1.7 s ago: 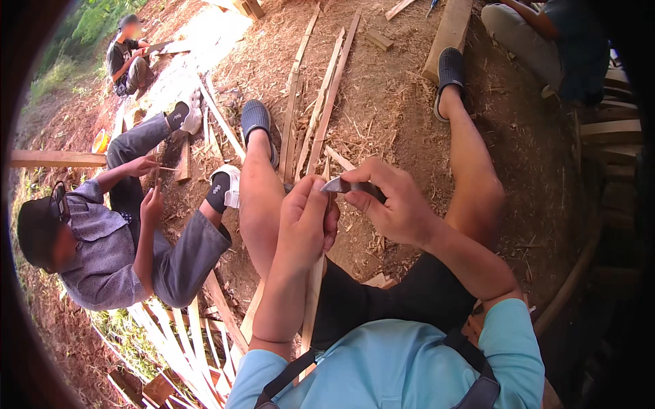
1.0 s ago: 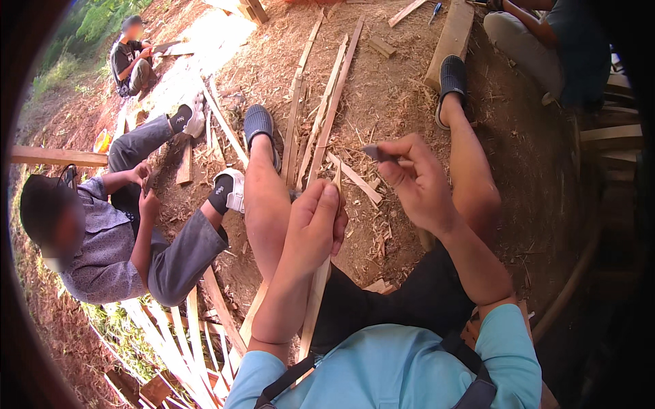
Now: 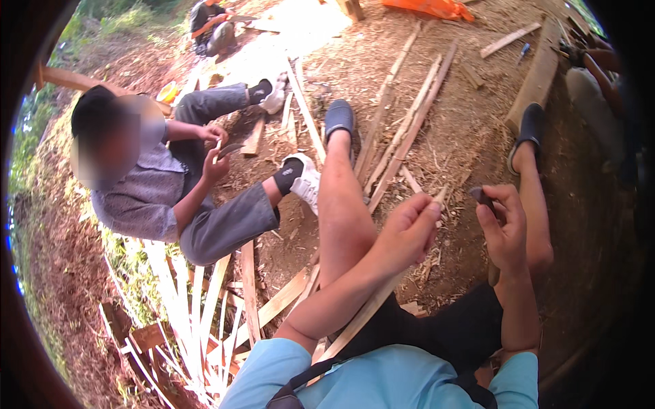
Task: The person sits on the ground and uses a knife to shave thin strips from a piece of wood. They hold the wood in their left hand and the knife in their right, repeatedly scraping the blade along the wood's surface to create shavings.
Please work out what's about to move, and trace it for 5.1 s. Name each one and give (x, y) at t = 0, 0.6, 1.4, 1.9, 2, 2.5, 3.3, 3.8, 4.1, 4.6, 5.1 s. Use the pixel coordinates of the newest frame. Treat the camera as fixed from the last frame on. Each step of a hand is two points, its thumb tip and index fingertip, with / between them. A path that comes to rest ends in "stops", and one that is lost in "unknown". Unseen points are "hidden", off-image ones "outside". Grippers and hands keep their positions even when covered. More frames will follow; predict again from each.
pointed wooden strip: (385, 292) (400, 286) (419, 267) (408, 271) (401, 270) (396, 276) (390, 279) (391, 276) (395, 273) (398, 273) (402, 274)
wooden-handled carving knife: (488, 203) (481, 207) (471, 203) (483, 206) (469, 211) (450, 216) (449, 224) (448, 218) (447, 217) (468, 200) (452, 215)
left hand: (439, 204)/(438, 219) (447, 192)/(453, 203) (442, 196)/(448, 208) (436, 201)/(441, 216) (426, 201)/(432, 215) (417, 207)/(423, 220) (409, 199)/(415, 213) (416, 199)/(423, 215) (412, 199)/(421, 218) (419, 197)/(430, 216) (419, 197)/(430, 222)
right hand: (480, 207)/(485, 193) (468, 214)/(476, 196) (461, 207)/(463, 193) (473, 210)/(477, 198) (457, 216)/(461, 200) (437, 223)/(441, 207) (435, 227)/(439, 210) (435, 226)/(438, 212) (433, 222)/(440, 207) (455, 202)/(462, 188) (439, 222)/(446, 209)

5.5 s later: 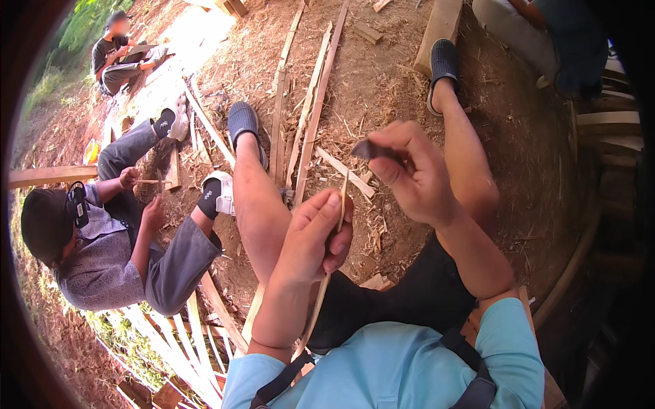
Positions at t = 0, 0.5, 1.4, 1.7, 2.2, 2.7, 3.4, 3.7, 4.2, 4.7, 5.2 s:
pointed wooden strip: (326, 278) (316, 278) (316, 270) (323, 288) (316, 283) (321, 279) (321, 267) (324, 262) stops
wooden-handled carving knife: (389, 153) (355, 187) (350, 184) (382, 131) (347, 199) (380, 144) (362, 185) (361, 178) (359, 191) (357, 191) (350, 185)
left hand: (332, 193)/(348, 215) (317, 194)/(332, 217) (306, 193)/(324, 211) (325, 201)/(340, 221) (312, 202)/(327, 211) (329, 196)/(344, 201) (319, 192)/(339, 178) (321, 194)/(331, 188) (314, 194)/(326, 180) (314, 199)/(325, 186) (313, 198)/(325, 194)
right hand: (372, 162)/(374, 142) (348, 185)/(351, 169) (339, 193)/(342, 174) (358, 149)/(364, 136) (338, 209)/(338, 189) (370, 147)/(372, 140) (354, 193)/(354, 177) (352, 187)/(356, 172) (349, 201)/(350, 183) (348, 204)/(349, 183) (342, 199)/(341, 177)

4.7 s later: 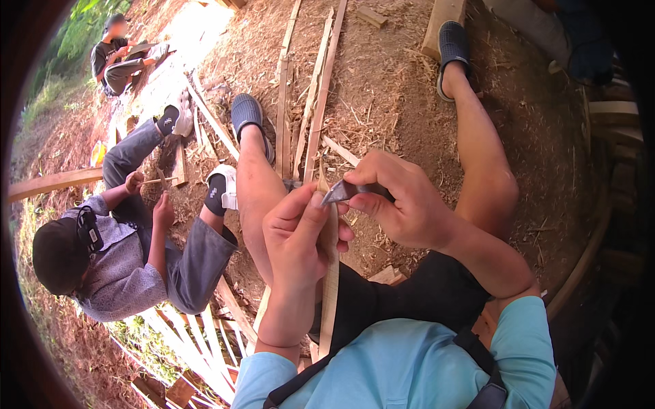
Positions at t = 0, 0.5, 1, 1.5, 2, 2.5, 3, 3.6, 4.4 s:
pointed wooden strip: (333, 264) (331, 267) (331, 266) (331, 274) (318, 266) (298, 290) (332, 290) (354, 274) (323, 272)
wooden-handled carving knife: (362, 188) (354, 182) (367, 170) (351, 186) (434, 162) (391, 154) (385, 187) (418, 162) (368, 187)
left hand: (315, 198)/(328, 182) (314, 197)/(328, 192) (317, 189)/(332, 187) (310, 196)/(332, 202) (303, 192)/(322, 196) (287, 231)/(305, 245) (361, 221)/(353, 219) (346, 199)/(386, 220) (326, 200)/(331, 204)
right hand: (353, 202)/(353, 179) (345, 198)/(344, 173) (353, 185)/(358, 162) (342, 204)/(339, 178) (417, 117)/(413, 105) (380, 163)/(379, 136) (355, 202)/(348, 169) (387, 169)/(388, 154) (357, 198)/(353, 179)

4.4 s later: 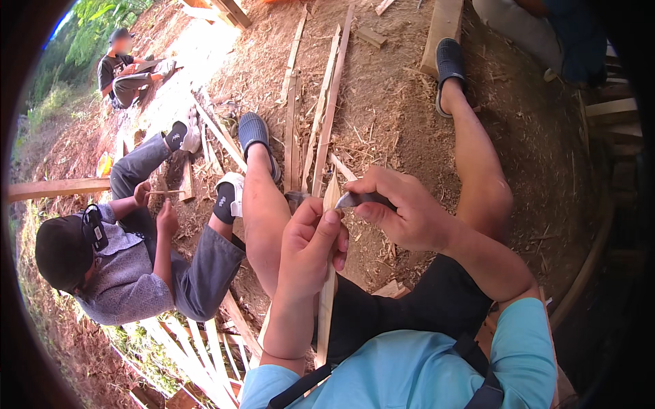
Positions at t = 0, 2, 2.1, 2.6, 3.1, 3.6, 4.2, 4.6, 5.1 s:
pointed wooden strip: (330, 278) (334, 292) (334, 292) (337, 293) (335, 290) (336, 289) (334, 291) (335, 283) (332, 300)
wooden-handled carving knife: (370, 198) (375, 200) (375, 199) (374, 196) (383, 197) (387, 170) (382, 186) (381, 195) (382, 199)
left hand: (332, 211)/(336, 215) (345, 219)/(346, 223) (346, 219)/(345, 226) (345, 216)/(349, 216) (349, 217)/(349, 224) (353, 209)/(357, 216) (353, 213)/(354, 214) (347, 208)/(342, 214) (356, 212)/(352, 206)
right hand: (360, 209)/(357, 191) (361, 221)/(359, 196) (362, 221)/(359, 195) (361, 215)/(359, 192) (368, 225)/(347, 155) (375, 191)/(378, 129) (371, 203)/(372, 180) (367, 215)/(368, 193) (366, 210)/(371, 194)

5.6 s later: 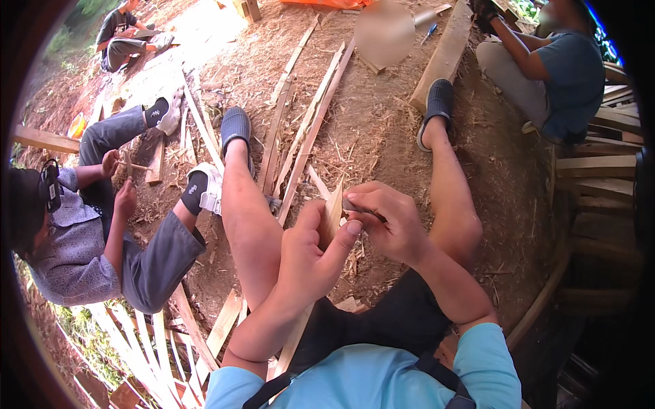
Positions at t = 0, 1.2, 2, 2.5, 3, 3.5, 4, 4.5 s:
pointed wooden strip: (306, 312) (313, 308) (319, 282) (322, 276) (322, 280) (326, 272) (333, 268) (344, 269)
wooden-handled carving knife: (365, 210) (354, 198) (371, 195) (368, 206) (350, 220) (350, 211) (350, 215) (358, 210)
left hand: (353, 223)/(339, 217) (354, 222)/(336, 227) (327, 206)/(335, 203) (326, 205)/(345, 210) (324, 201)/(339, 217) (325, 195)/(342, 206) (325, 195)/(342, 205) (331, 199)/(349, 207)
right hand: (353, 213)/(355, 198) (358, 206)/(359, 188) (362, 208)/(367, 187) (363, 220)/(368, 203) (358, 232)/(358, 214) (358, 224)/(360, 206) (361, 226)/(362, 210) (364, 218)/(370, 203)

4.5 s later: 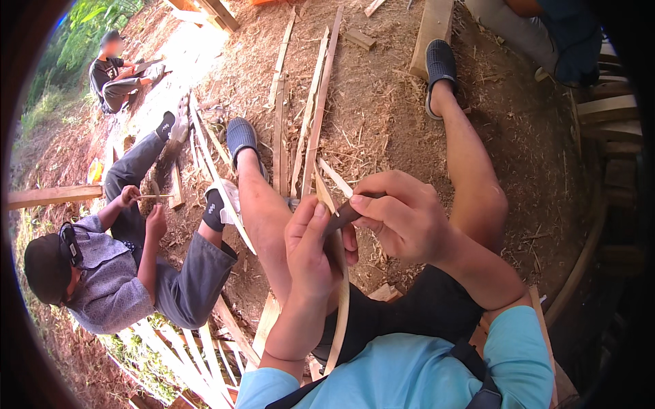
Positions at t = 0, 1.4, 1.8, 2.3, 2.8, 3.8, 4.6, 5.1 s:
pointed wooden strip: (344, 274) (334, 272) (349, 288) (332, 280) (339, 280) (339, 282) (338, 278) (328, 284)
wooden-handled carving knife: (350, 210) (341, 212) (386, 125) (346, 207) (347, 206) (387, 150) (348, 197) (346, 208)
left hand: (319, 203)/(341, 207) (308, 197)/(327, 207) (326, 213)/(345, 223) (311, 200)/(329, 207) (320, 204)/(338, 212) (331, 202)/(345, 218) (324, 202)/(340, 208) (318, 201)/(336, 210)
right hand: (360, 216)/(361, 200) (350, 219)/(348, 204) (379, 146)/(387, 133) (354, 216)/(353, 202) (353, 211)/(355, 198) (374, 164)/(382, 153) (353, 203)/(354, 188) (352, 217)/(352, 201)

